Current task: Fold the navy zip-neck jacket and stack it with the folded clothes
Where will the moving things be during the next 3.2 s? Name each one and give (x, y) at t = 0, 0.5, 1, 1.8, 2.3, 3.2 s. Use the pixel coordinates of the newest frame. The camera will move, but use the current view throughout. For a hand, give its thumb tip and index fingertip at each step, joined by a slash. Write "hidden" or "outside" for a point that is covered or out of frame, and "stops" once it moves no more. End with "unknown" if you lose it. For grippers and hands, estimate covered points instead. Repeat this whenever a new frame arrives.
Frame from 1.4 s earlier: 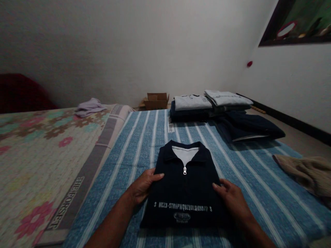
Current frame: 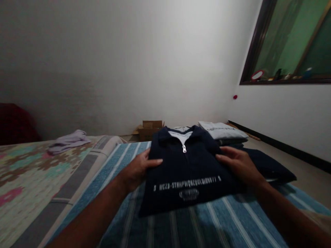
navy zip-neck jacket: (186, 167) (187, 132) (185, 131) (188, 130) stops
left hand: (165, 163)/(165, 148) (177, 137)/(173, 131) (173, 136)/(169, 132) (169, 146)/(168, 146) (172, 201)/(172, 198) (164, 209)/(166, 206)
right hand: (215, 156)/(212, 152) (201, 134)/(202, 135) (192, 133)/(193, 129) (189, 169)/(189, 164) (185, 209)/(189, 204) (187, 197)/(186, 201)

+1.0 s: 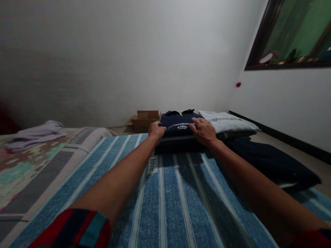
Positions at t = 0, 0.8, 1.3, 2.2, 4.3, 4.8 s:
navy zip-neck jacket: (181, 123) (185, 121) (185, 121) (185, 121) hidden (182, 101)
left hand: (166, 129)/(162, 124) (160, 142)/(159, 142) (163, 218)/(163, 211) (152, 230)/(156, 222) unknown
right hand: (190, 125)/(192, 121) (186, 172)/(186, 165) (180, 227)/(186, 219) (183, 209)/(182, 213) unknown

